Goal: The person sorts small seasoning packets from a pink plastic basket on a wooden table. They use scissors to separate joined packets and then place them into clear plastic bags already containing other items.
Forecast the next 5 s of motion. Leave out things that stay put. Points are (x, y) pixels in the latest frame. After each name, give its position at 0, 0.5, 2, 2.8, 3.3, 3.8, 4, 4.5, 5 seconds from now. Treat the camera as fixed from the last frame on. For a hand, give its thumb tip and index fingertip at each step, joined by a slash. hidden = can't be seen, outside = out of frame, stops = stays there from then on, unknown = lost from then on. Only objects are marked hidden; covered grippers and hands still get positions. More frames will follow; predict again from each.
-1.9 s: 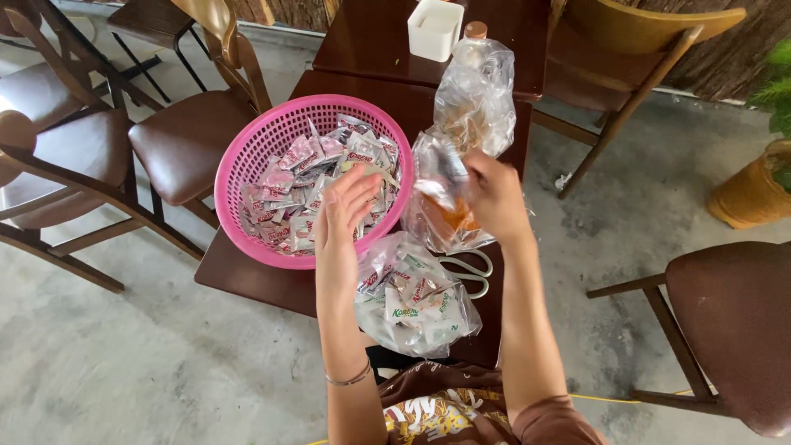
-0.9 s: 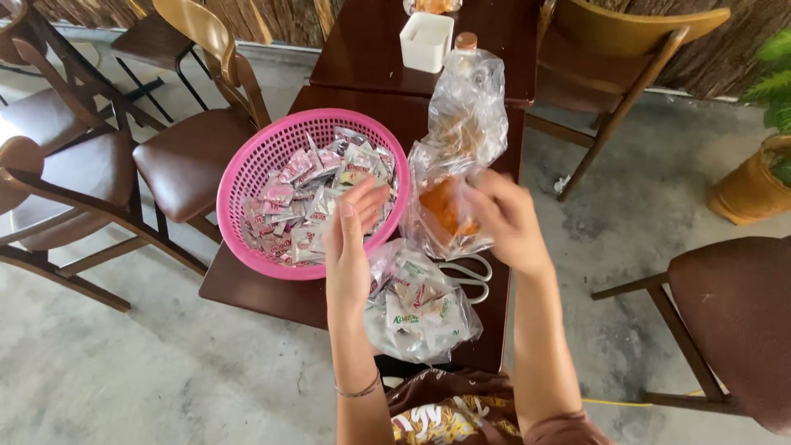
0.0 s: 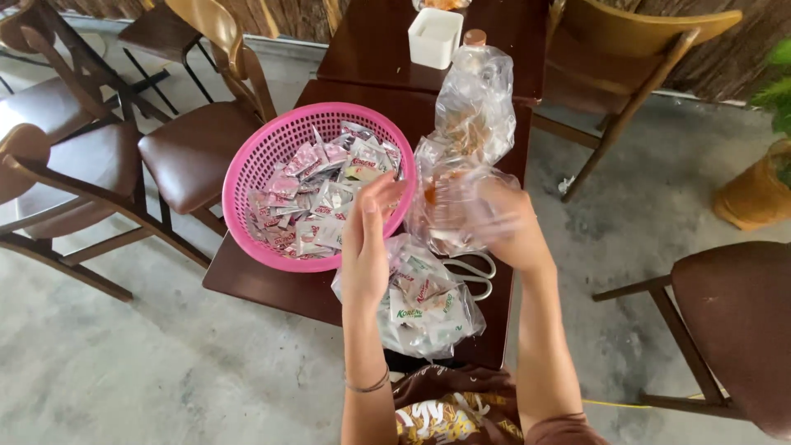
silver seasoning packet with red logo: (467, 210) (505, 201) (444, 228) (423, 246) (464, 295) (424, 291) (432, 286) (434, 290) (434, 292)
scissors with gray-green handles: (460, 269) (460, 269) (460, 269) (460, 269) (489, 273) (538, 289) (512, 321) (503, 321) (495, 322)
left hand: (368, 197)/(392, 174) (366, 197)/(388, 172) (437, 227)/(443, 207) (426, 264)/(425, 243) (452, 307)/(458, 287) (422, 301)/(417, 286) (432, 297)/(430, 284) (435, 297)/(432, 283) (438, 298)/(434, 290)
right hand: (480, 220)/(477, 202) (469, 197)/(472, 198) (465, 215)/(469, 220) (481, 255)/(473, 243) (515, 298)/(506, 275) (532, 325)/(519, 297) (509, 360)/(504, 307) (508, 361)/(497, 296) (494, 369)/(497, 323)

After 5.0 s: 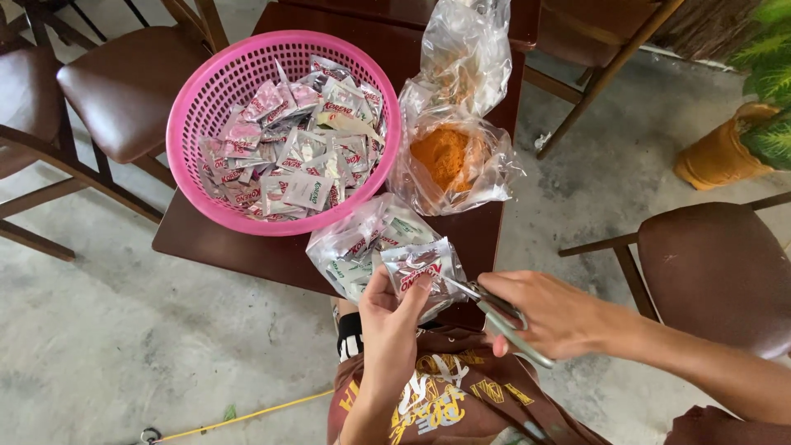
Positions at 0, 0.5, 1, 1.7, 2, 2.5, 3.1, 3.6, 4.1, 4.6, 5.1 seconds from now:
silver seasoning packet with red logo: (420, 271) (432, 279) (408, 278) (382, 272) (371, 295) (367, 272) (460, 231) (475, 138) (461, 128) (453, 124) (456, 118)
scissors with gray-green handles: (487, 304) (487, 298) (451, 287) (428, 275) (454, 249) (478, 257) (465, 247) (455, 239) stops
left hand: (424, 277)/(420, 268) (431, 283)/(433, 270) (411, 283)/(413, 272) (382, 276)/(385, 265) (375, 296)/(375, 280) (376, 274)/(371, 258) (464, 240)/(457, 223) (477, 158)/(484, 132) (471, 107)/(451, 130) (453, 112)/(453, 94) (451, 114)/(457, 93)
right hand: (483, 353)/(485, 302) (482, 342)/(497, 310) (448, 323)/(460, 293) (420, 299)/(433, 287) (447, 277)/(486, 267) (483, 278)/(505, 263) (510, 219)/(495, 249) (505, 146)/(513, 162) (486, 130)/(490, 144) (484, 124)/(485, 121) (478, 131)/(477, 126)

